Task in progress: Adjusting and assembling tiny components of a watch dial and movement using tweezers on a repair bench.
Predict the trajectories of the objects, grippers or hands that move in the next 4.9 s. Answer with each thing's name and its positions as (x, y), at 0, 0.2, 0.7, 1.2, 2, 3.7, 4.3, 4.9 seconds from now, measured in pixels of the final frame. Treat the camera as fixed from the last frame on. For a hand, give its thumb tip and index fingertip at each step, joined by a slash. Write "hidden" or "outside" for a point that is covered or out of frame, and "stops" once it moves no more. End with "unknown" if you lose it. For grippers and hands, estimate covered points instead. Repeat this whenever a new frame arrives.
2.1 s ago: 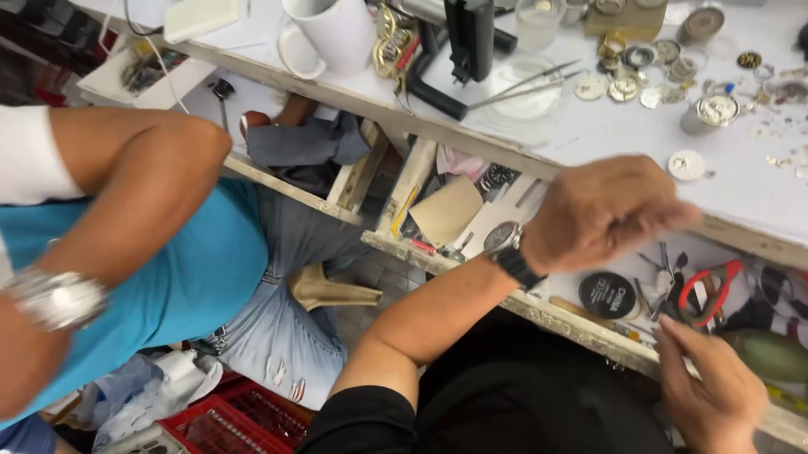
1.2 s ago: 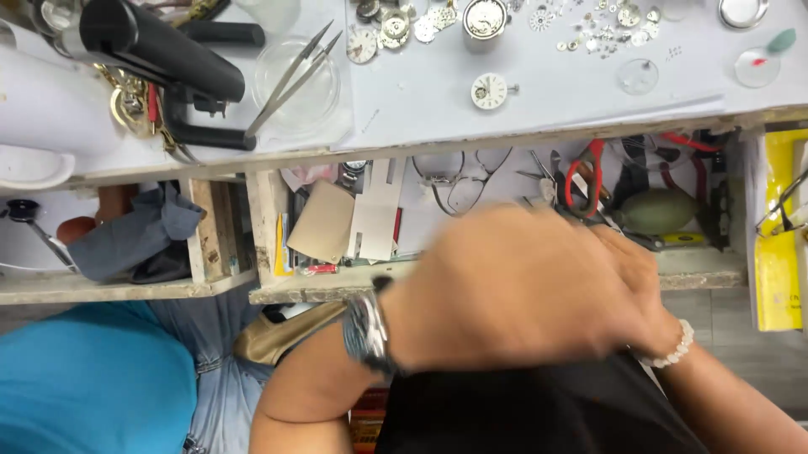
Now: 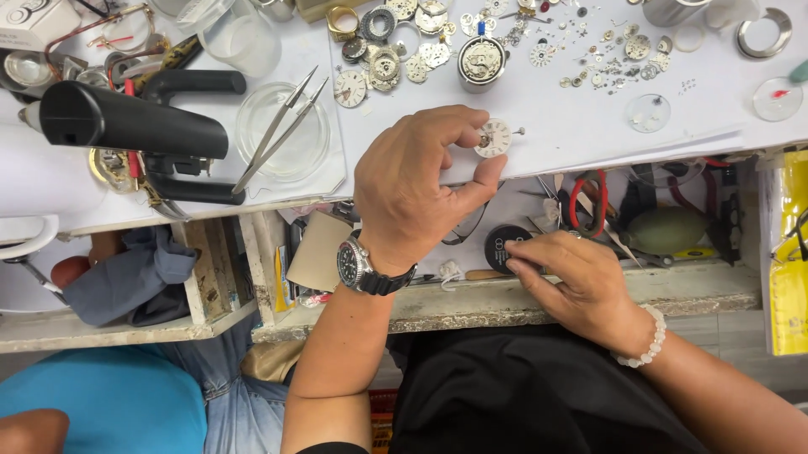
watch movement with white dial: (492, 137) (488, 136) (435, 130) (418, 128) (391, 122) (513, 128) stops
long fine-tipped steel tweezers: hidden hidden hidden hidden hidden (736, 281) (662, 321) (708, 289)
left hand: (498, 146)/(474, 125) (499, 146)/(472, 126) (446, 158)/(376, 144) (429, 151)/(358, 137) (393, 148)/(326, 134) (570, 344)/(537, 249) (566, 337)/(527, 325) (559, 293)/(517, 294)
right hand: (512, 265)/(512, 248) (550, 233)/(576, 182) (497, 217)/(541, 103) (509, 254)/(528, 185) (425, 262)/(405, 184) (743, 288)/(691, 285) (588, 327)/(598, 336) (651, 289)/(652, 311)

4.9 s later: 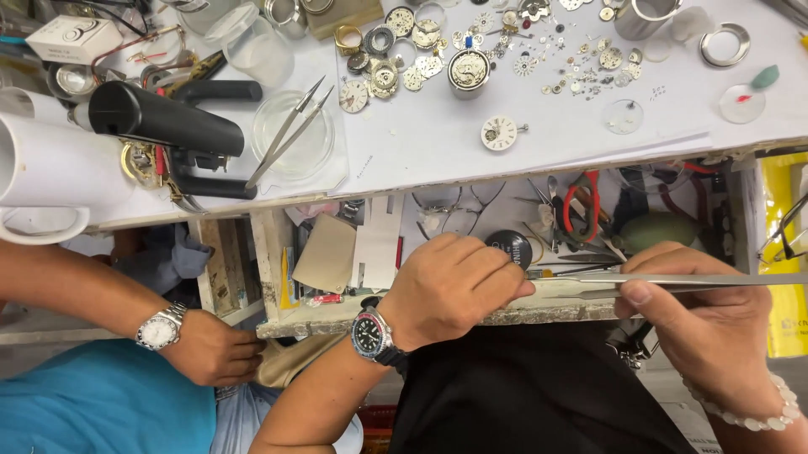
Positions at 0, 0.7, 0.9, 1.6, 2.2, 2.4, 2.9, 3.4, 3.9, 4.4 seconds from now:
watch movement with white dial: (499, 132) (499, 132) (499, 132) (499, 132) (499, 132) (499, 132) (502, 137) (498, 139) (492, 158) (492, 169)
long fine-tipped steel tweezers: (682, 280) (659, 275) (680, 264) (662, 285) (685, 244) (628, 247) (582, 242) (538, 263) (582, 186) (557, 187)
left hand: (537, 280)/(500, 283) (530, 266)/(515, 281) (510, 257)/(502, 274) (540, 279)/(528, 312) (515, 155)/(466, 144) (500, 148)/(466, 145) (499, 144)/(466, 161) (496, 143)/(464, 161) (483, 185)/(451, 155) (483, 198)/(441, 163)
right hand: (629, 281)/(631, 303) (603, 283)/(608, 293) (641, 270)/(642, 273) (635, 292)/(625, 282) (650, 262)/(617, 257) (594, 244)/(580, 244) (565, 235)/(544, 223) (519, 257)/(505, 245) (539, 172)/(552, 156) (518, 176)/(521, 170)

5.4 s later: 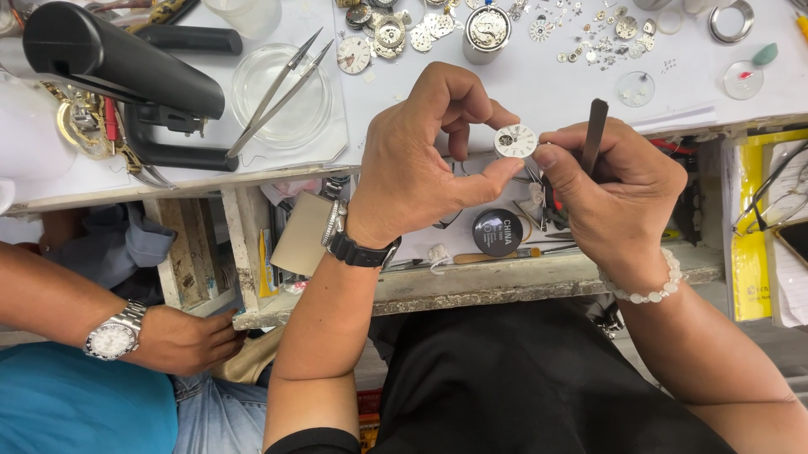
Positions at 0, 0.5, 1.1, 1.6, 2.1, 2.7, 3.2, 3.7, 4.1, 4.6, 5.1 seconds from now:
watch movement with white dial: (515, 141) (510, 142) (513, 138) (508, 136) (501, 137) (500, 139) (499, 138) (500, 139) (501, 136) (505, 135) (508, 135)
long fine-tipped steel tweezers: (591, 149) (584, 145) (590, 139) (590, 135) (589, 132) (589, 131) (588, 129) (586, 131) (586, 133) stops
left hand: (515, 168)/(475, 114) (511, 171)/(471, 117) (513, 165)/(466, 116) (513, 160)/(460, 113) (507, 152)/(455, 117) (507, 153)/(455, 118) (508, 153)/(457, 117) (508, 153)/(457, 118) (507, 152)/(458, 119) (504, 150)/(457, 117) (509, 161)/(464, 115)

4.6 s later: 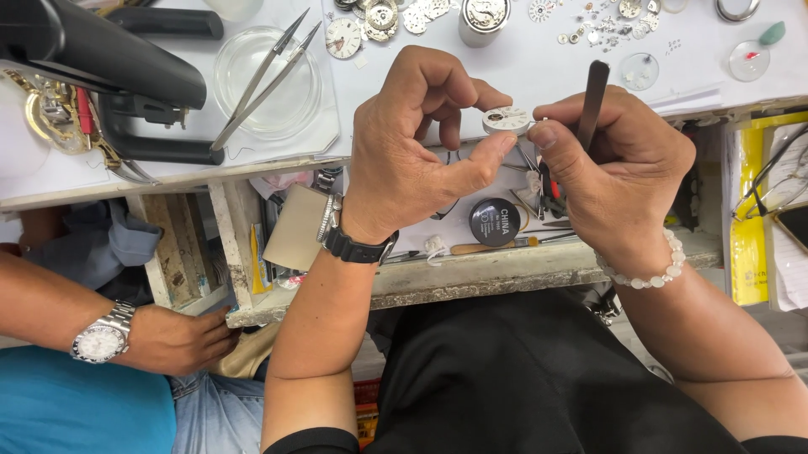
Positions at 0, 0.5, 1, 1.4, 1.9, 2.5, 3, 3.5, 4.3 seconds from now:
watch movement with white dial: (508, 121) (510, 122) (515, 102) (519, 82) stops
long fine-tipped steel tweezers: (588, 121) (587, 123) (714, 112) (667, 119) (587, 167) (581, 165) (580, 164) (578, 164) (601, 166)
left hand: (507, 138)/(457, 102) (511, 149)/(465, 101) (519, 125)/(477, 89) (529, 92)/(501, 57) (530, 88)/(503, 46) (529, 86)/(505, 44) (532, 85)/(507, 44) (530, 86)/(506, 44) (524, 89)/(505, 47)
right hand: (537, 116)/(546, 124) (540, 119)/(548, 128) (645, 99)/(623, 87) (659, 146)/(695, 110) (567, 160)/(575, 153) (563, 151)/(567, 152) (561, 151)/(563, 153) (559, 150)/(561, 154) (573, 157)/(597, 148)

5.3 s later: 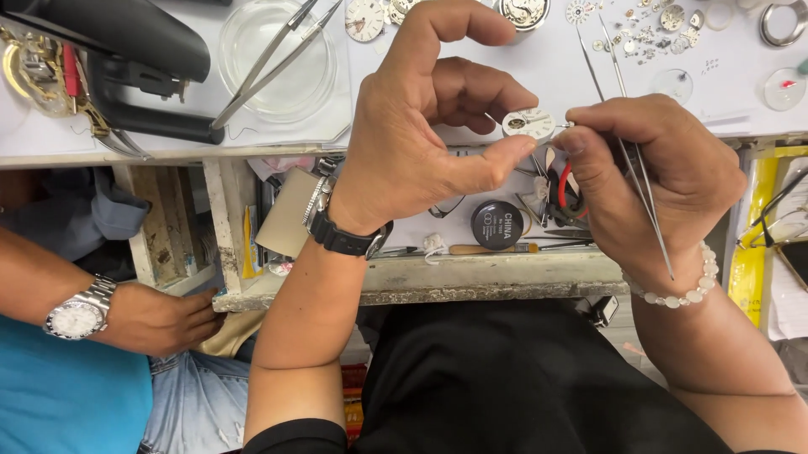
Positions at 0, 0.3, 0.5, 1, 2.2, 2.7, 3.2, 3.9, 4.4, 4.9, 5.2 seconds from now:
watch movement with white dial: (529, 125) (523, 126) (522, 126) (518, 129) (517, 125) (512, 116) (498, 109) (495, 104) (500, 105) (497, 97) (494, 96)
long fine-tipped steel tweezers: (627, 149) (629, 146) (628, 146) (624, 148) (611, 160) (618, 150) (608, 146) (608, 139) (606, 138) (605, 143) (610, 135)
left hand: (526, 149)/(497, 44) (529, 147)/(490, 42) (525, 142)/(488, 39) (520, 146)/(491, 44) (506, 143)/(486, 30) (503, 138)/outside (483, 131)/outside (485, 121)/outside (494, 139)/outside (488, 126)/outside (483, 120)/outside
right hand: (566, 121)/(580, 124) (567, 118)/(578, 123) (568, 118)/(578, 123) (566, 119)/(576, 122) (549, 130)/(559, 133) (558, 112)/(564, 126) (545, 112)/(551, 124) (545, 104)/(549, 118) (550, 101)/(552, 116) (537, 107)/(547, 113) (538, 99)/(551, 108)

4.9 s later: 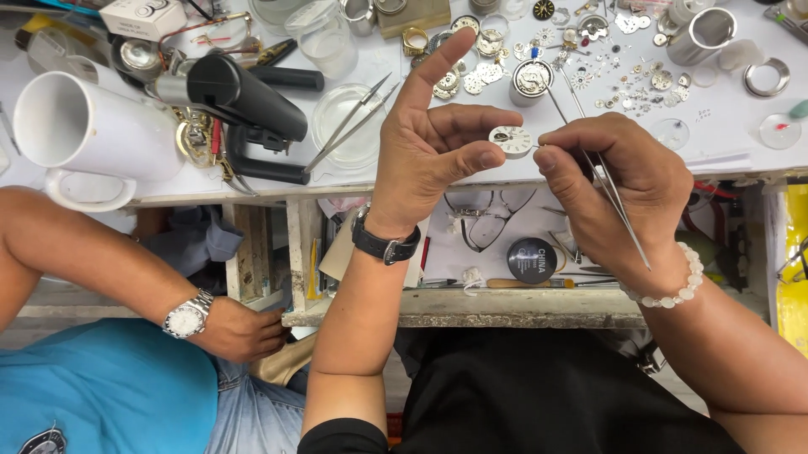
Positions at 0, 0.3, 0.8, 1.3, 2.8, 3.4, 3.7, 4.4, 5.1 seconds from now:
right hand: (543, 146)/(551, 150) (540, 139)/(550, 146) (539, 137)/(547, 146) (541, 139)/(547, 145) (539, 134)/(547, 133) (540, 135)/(546, 131) (540, 136)/(549, 132) (540, 139)/(550, 135) (546, 133)/(555, 130)

